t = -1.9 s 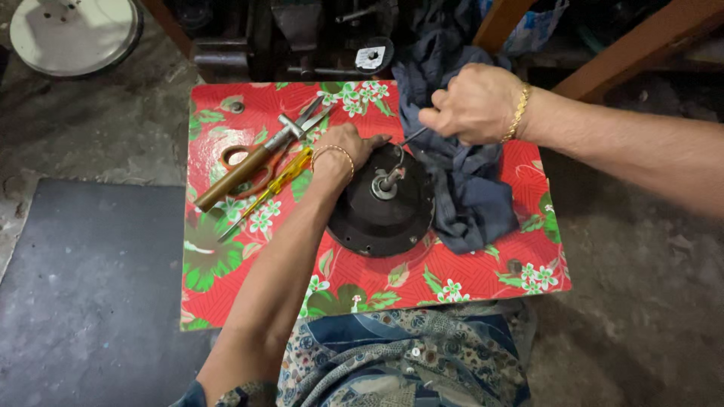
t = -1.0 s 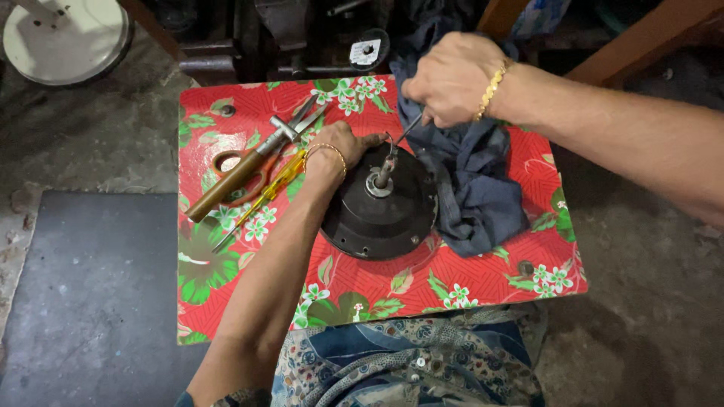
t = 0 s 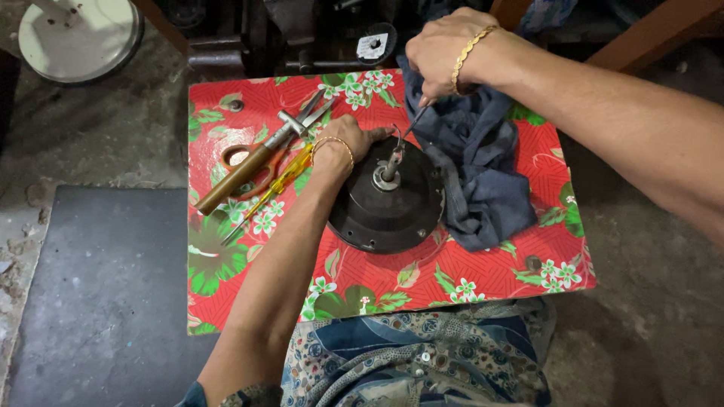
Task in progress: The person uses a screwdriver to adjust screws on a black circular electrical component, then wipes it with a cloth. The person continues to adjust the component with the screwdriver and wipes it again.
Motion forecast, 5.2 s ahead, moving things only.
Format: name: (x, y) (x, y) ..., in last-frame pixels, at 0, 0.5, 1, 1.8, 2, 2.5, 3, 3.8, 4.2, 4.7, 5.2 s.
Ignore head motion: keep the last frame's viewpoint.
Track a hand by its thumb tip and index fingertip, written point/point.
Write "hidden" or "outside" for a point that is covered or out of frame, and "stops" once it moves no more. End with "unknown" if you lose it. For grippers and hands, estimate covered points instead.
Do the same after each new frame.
green-handled screwdriver: (427, 106) (448, 123) (437, 95) (423, 129) (425, 120) (417, 123) (416, 123) (414, 118) stops
left hand: (393, 129)/(354, 138) (368, 128)/(337, 136) (358, 177)/(324, 161) (376, 174)/(338, 143) (380, 174)/(337, 140) (400, 170)/(341, 155) (399, 170)/(341, 153) (400, 172)/(344, 155) (400, 170)/(344, 155) (403, 170)/(345, 152) (408, 158)/(348, 160)
right hand: (427, 104)/(431, 74) (448, 137)/(470, 111) (443, 116)/(470, 85) (433, 143)/(443, 114) (437, 131)/(442, 102) (425, 128)/(437, 108) (417, 127)/(432, 105) (429, 123)/(420, 97) (427, 127)/(416, 100) (432, 114)/(414, 100) (429, 120)/(416, 97)

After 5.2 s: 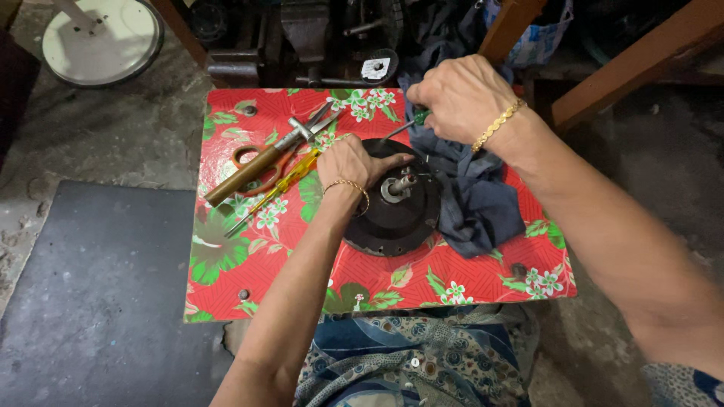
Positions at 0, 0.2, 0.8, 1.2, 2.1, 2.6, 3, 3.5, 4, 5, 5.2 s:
right hand: (432, 122)/(421, 101) (431, 125)/(419, 103) (432, 126)/(421, 102) (432, 126)/(421, 103) (435, 132)/(442, 114) (435, 133)/(438, 114) (436, 135)/(434, 118) (440, 126)/(428, 113) (428, 124)/(424, 106) (425, 133)/(415, 123) (436, 132)/(428, 116)

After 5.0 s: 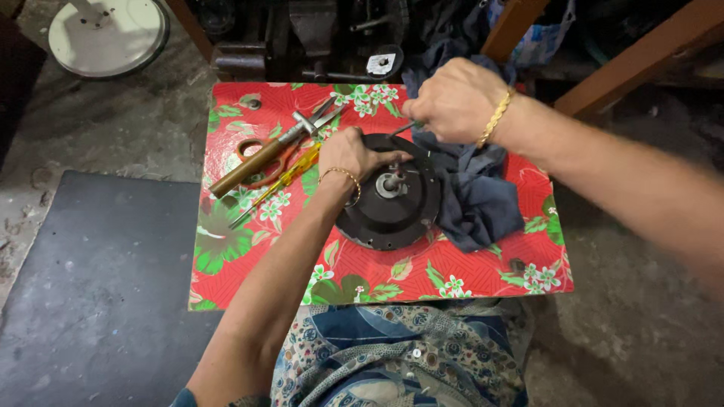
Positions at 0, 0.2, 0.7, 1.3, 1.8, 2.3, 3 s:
black circular fan motor: (387, 191) (385, 190) (384, 189) (375, 188) (372, 190) (381, 195) (374, 184)
green-handled screwdriver: (414, 123) (417, 119) (424, 117) (419, 121) (426, 144) (428, 156) (442, 154)
left hand: (407, 160)/(354, 149) (411, 162)/(362, 149) (409, 162)/(362, 144) (391, 155)/(344, 156) (328, 154)/(297, 151) (415, 178)/(399, 168) (365, 104)/(372, 133)
right hand: (427, 124)/(418, 114) (438, 124)/(430, 108) (431, 127)/(435, 104) (424, 130)/(441, 114) (435, 157)/(446, 147) (455, 153)/(458, 152) (429, 197)/(435, 161)

